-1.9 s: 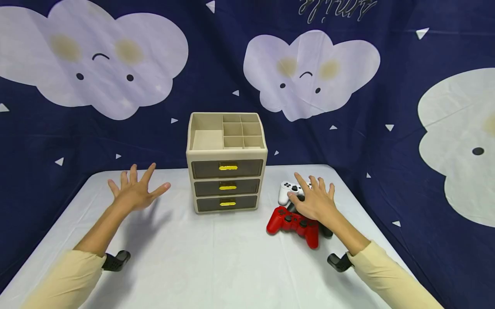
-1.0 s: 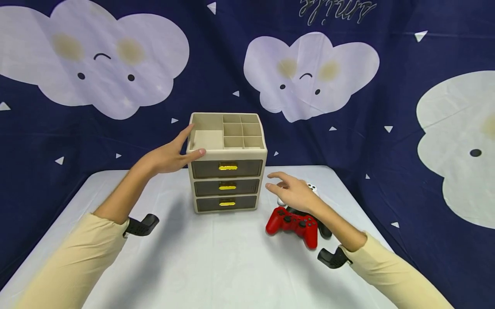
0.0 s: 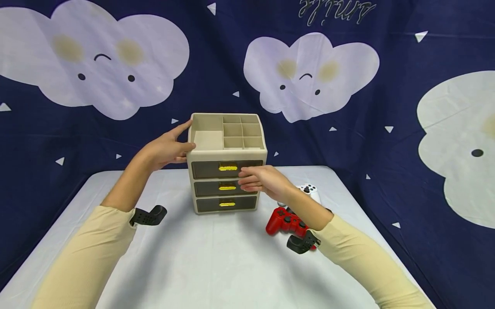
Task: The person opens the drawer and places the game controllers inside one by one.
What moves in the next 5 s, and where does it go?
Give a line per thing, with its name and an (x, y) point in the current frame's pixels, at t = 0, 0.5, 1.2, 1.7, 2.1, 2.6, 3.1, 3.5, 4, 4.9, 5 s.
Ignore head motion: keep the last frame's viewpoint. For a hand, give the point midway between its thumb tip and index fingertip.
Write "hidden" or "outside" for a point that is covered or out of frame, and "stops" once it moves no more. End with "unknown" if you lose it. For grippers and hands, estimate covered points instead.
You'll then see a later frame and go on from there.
translucent gray drawer with gold handle: (227, 169) (227, 169) (227, 169) (227, 177) (227, 186) (226, 194) (227, 198) stops
right hand: (240, 173) (234, 169) (232, 169) (233, 178) (233, 188) (234, 200) (234, 207) (234, 209) (251, 217) (299, 196) (301, 198)

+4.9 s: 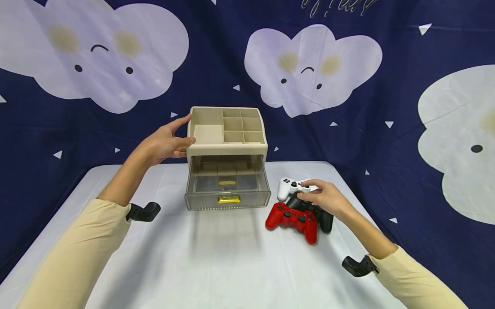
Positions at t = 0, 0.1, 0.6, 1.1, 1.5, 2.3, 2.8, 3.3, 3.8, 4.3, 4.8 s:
red game controller: (293, 220) (293, 220) (293, 220) (293, 220) (293, 220) (293, 220) (294, 220) (297, 203) (303, 178) (304, 161) (294, 148)
right hand: (299, 191) (301, 193) (306, 208) (305, 217) (301, 219) (298, 221) (299, 221) (304, 203) (312, 180) (312, 163) (301, 150)

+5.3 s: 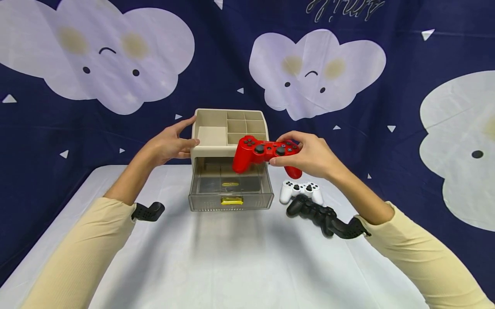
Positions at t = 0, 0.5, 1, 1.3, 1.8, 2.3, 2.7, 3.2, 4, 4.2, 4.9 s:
red game controller: (268, 152) (242, 157) (234, 167) (232, 172) (231, 175) stops
right hand: (274, 153) (248, 156) (239, 167) (237, 171) (236, 174) (236, 176) (236, 176) (237, 178) (238, 168) (237, 164) (235, 204)

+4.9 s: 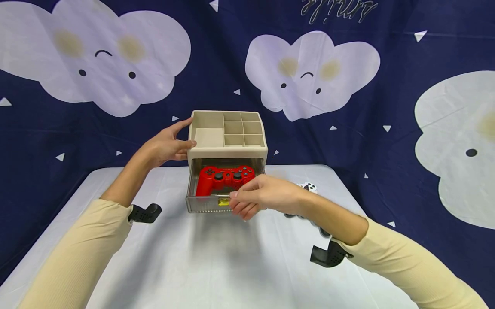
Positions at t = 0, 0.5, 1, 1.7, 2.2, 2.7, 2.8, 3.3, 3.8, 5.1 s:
translucent gray drawer with gold handle: (228, 197) (228, 197) (229, 196) (228, 183) (228, 175) (228, 171) (227, 170) stops
right hand: (231, 204) (237, 216) (234, 207) (233, 188) (232, 179) (231, 173) (231, 172) (231, 167) (231, 167) (230, 187)

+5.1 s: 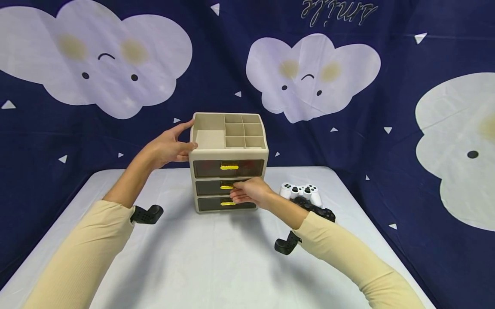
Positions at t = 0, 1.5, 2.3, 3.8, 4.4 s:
translucent gray drawer with gold handle: (228, 187) (229, 210) stops
right hand: (231, 189) (234, 218) (236, 224) (305, 186) (322, 200)

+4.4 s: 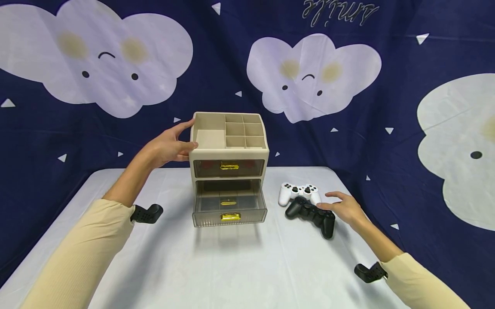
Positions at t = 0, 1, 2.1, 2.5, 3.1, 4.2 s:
black game controller: (312, 213) (311, 213) (314, 212) (315, 200) (302, 185) (267, 182)
right hand: (323, 200) (319, 212) (321, 213) (321, 202) (309, 187) (273, 182)

